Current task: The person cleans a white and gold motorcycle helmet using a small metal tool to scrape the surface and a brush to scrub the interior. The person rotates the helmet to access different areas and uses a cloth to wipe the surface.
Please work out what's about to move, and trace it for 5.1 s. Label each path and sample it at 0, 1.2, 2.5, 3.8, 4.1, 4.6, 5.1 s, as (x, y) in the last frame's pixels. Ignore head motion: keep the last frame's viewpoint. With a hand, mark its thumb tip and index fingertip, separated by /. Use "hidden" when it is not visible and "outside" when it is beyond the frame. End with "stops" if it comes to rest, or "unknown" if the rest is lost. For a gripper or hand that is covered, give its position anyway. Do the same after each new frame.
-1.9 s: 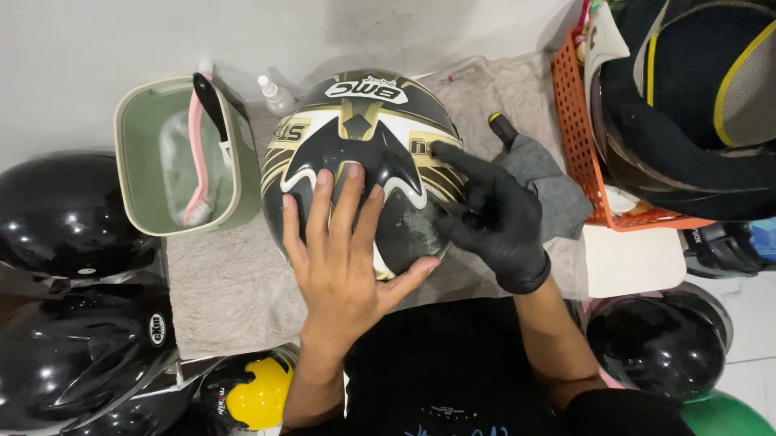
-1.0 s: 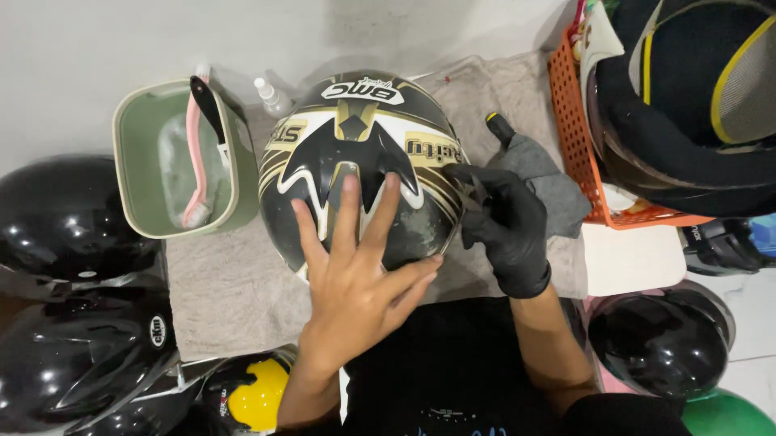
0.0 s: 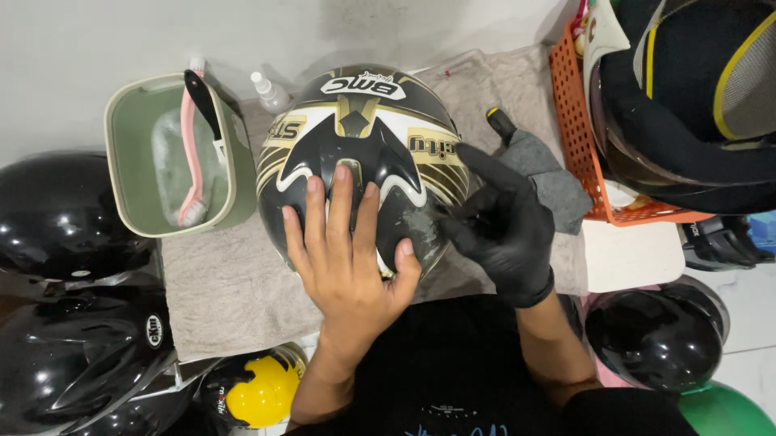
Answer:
small metal snips with black handle: (466, 218) (453, 223) (459, 205) (466, 198) (486, 175) (479, 223) (469, 222)
left hand: (404, 243)/(373, 190) (410, 244)/(375, 188) (422, 235)/(374, 187) (433, 231)/(374, 182) (472, 270)/(461, 243) (397, 230)/(350, 189) (409, 235)/(352, 191)
right hand: (438, 220)/(468, 154) (434, 225)/(439, 166) (436, 197)/(456, 147) (441, 195)/(457, 143) (491, 188)/(476, 138) (450, 215)/(492, 159) (451, 233)/(457, 186)

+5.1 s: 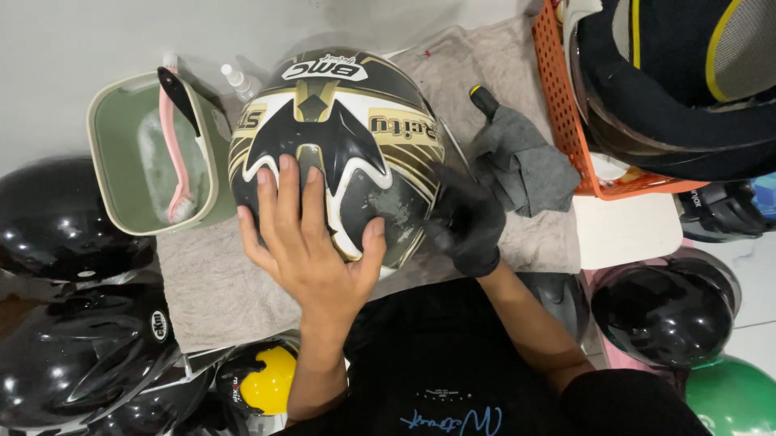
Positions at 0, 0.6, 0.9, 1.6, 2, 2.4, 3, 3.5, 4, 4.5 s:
small metal snips with black handle: (445, 203) (428, 201) (429, 193) (434, 183) (443, 162) (438, 191) (436, 175) (433, 180) (410, 189) hidden
left hand: (377, 218)/(316, 177) (376, 220)/(317, 176) (375, 221)/(319, 176) (384, 213)/(336, 166) (408, 258)/(363, 279) (394, 219)/(338, 181) (413, 221)/(340, 176) (416, 223)/(337, 172) (414, 226)/(338, 176) (418, 276)/(364, 299)
right hand: (432, 216)/(435, 168) (395, 200)/(419, 134) (405, 195)/(419, 127) (412, 186)/(424, 123) (430, 178)/(431, 137) (412, 189)/(425, 142) (421, 173)/(438, 131) (410, 172)/(428, 123) (386, 184)/(394, 125) (454, 163)/(448, 104)

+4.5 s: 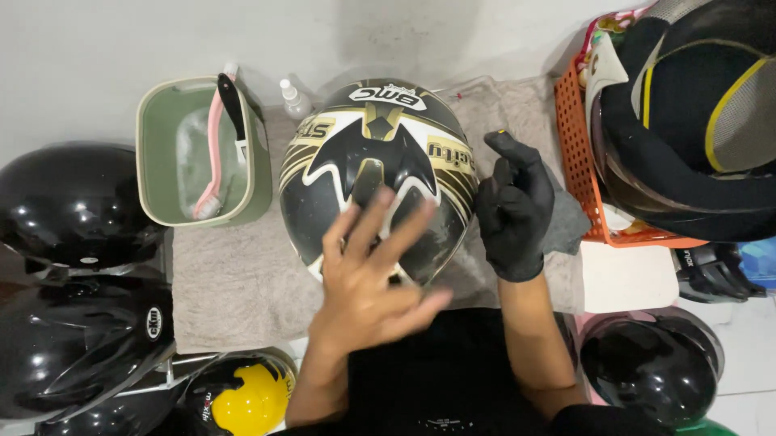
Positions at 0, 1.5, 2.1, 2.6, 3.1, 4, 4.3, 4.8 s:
white, black and gold motorcycle helmet: (377, 182) (377, 177) (382, 177) (383, 180) (384, 191) (399, 184) (398, 198) (398, 193)
small metal snips with black handle: hidden hidden hidden hidden (514, 193) (463, 362) (489, 308) (529, 228)
left hand: (454, 291)/(396, 309) (435, 147)/(406, 101) (435, 148)/(405, 102) (435, 146)/(406, 98) (440, 92)/(411, 84) (262, 148)/(279, 177) (280, 177)/(296, 205) (260, 189)/(285, 215)
right hand: (495, 192)/(492, 140) (457, 211)/(474, 175) (445, 217)/(472, 183) (452, 206)/(479, 167) (504, 204)/(519, 174) (472, 320)/(478, 276) (486, 197)/(518, 184) (525, 243)/(575, 204)

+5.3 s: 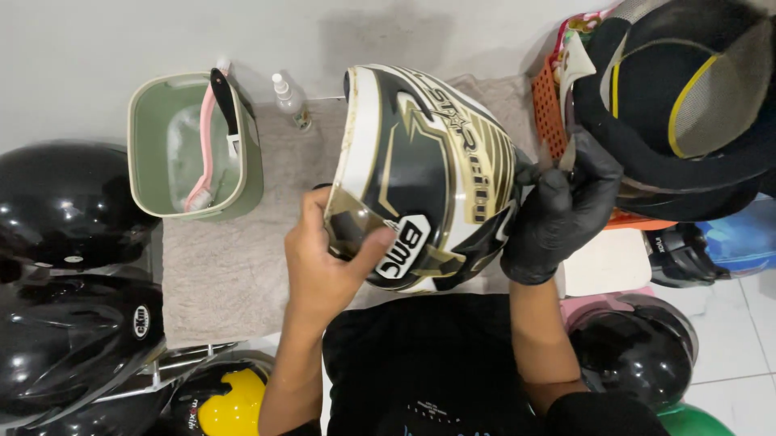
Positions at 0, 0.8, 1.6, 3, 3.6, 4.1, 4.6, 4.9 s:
white, black and gold motorcycle helmet: (427, 179) (393, 194) (378, 194) (365, 219) (379, 237) (377, 231) (374, 218) (375, 206)
small metal snips with black handle: (566, 163) (542, 224) (501, 216) (480, 216) (481, 183) (478, 174) (489, 171) (475, 185)
left hand: (395, 239)/(344, 206) (375, 239)/(361, 262) (407, 234)/(348, 197) (341, 258)/(299, 242) (389, 295)/(338, 273) (391, 295)/(338, 277) (342, 289)/(313, 231) (462, 236)/(400, 146)
right hand: (557, 165)/(585, 144) (536, 235)/(565, 213) (492, 231)/(512, 201) (468, 219)/(488, 202) (460, 177)/(482, 168) (458, 176)/(482, 162) (469, 178)/(494, 153) (464, 181)/(481, 163)

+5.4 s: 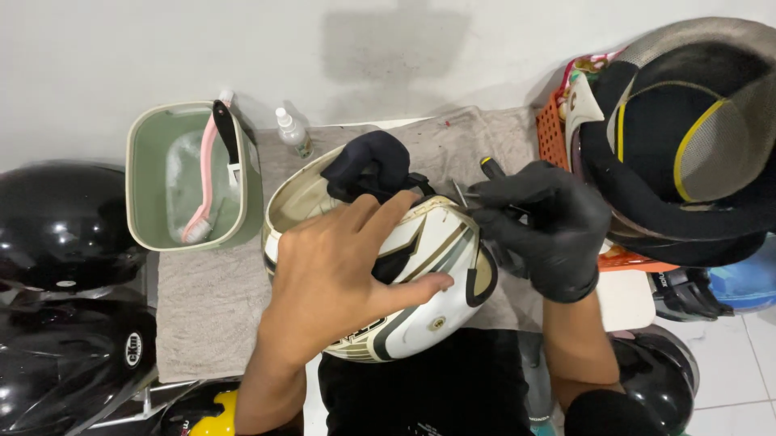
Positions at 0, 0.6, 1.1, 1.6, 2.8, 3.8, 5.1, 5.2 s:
white, black and gold motorcycle helmet: (381, 252) (382, 227) (380, 215) stops
small metal snips with black handle: (497, 208) (470, 140) (467, 131) (467, 133) (469, 132) (491, 132) (487, 144) (486, 143)
left hand: (450, 278)/(407, 203) (432, 203)/(408, 122) (424, 186)/(407, 123) (433, 189)/(403, 128) (434, 198)/(403, 132) (430, 201)/(401, 120) stops
right hand: (471, 213)/(493, 190) (453, 151)/(447, 118) (448, 143)/(450, 117) (445, 143)/(454, 123) (445, 140)/(445, 114) (493, 142)/(482, 107) (480, 152)/(470, 115) (476, 154)/(471, 105)

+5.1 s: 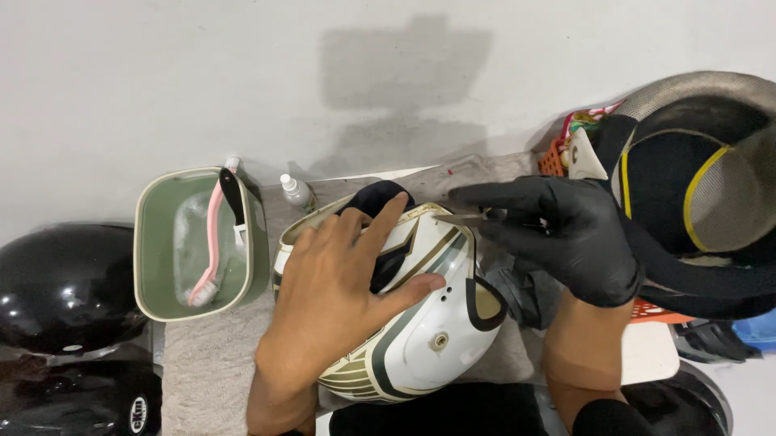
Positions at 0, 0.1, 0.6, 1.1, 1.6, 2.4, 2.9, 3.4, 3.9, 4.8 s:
small metal snips with black handle: (491, 220) (489, 222) (538, 230) (566, 216) (556, 230) (505, 216) (502, 225) (498, 236) (500, 241) (504, 238)
left hand: (438, 282)/(402, 197) (437, 282)/(402, 198) (437, 282)/(402, 198) (438, 281)/(402, 196) (436, 281)/(402, 198) (434, 277)/(398, 194) (430, 283)/(397, 207) (430, 290)/(392, 215) stops
right hand: (484, 227)/(472, 192) (480, 232)/(473, 186) (508, 231)/(524, 211) (524, 216)/(524, 198) (478, 223)/(461, 212) (451, 212)/(470, 192) (452, 215)/(470, 195) (453, 219)/(469, 201) (454, 216)/(468, 197) (453, 212)/(463, 194)

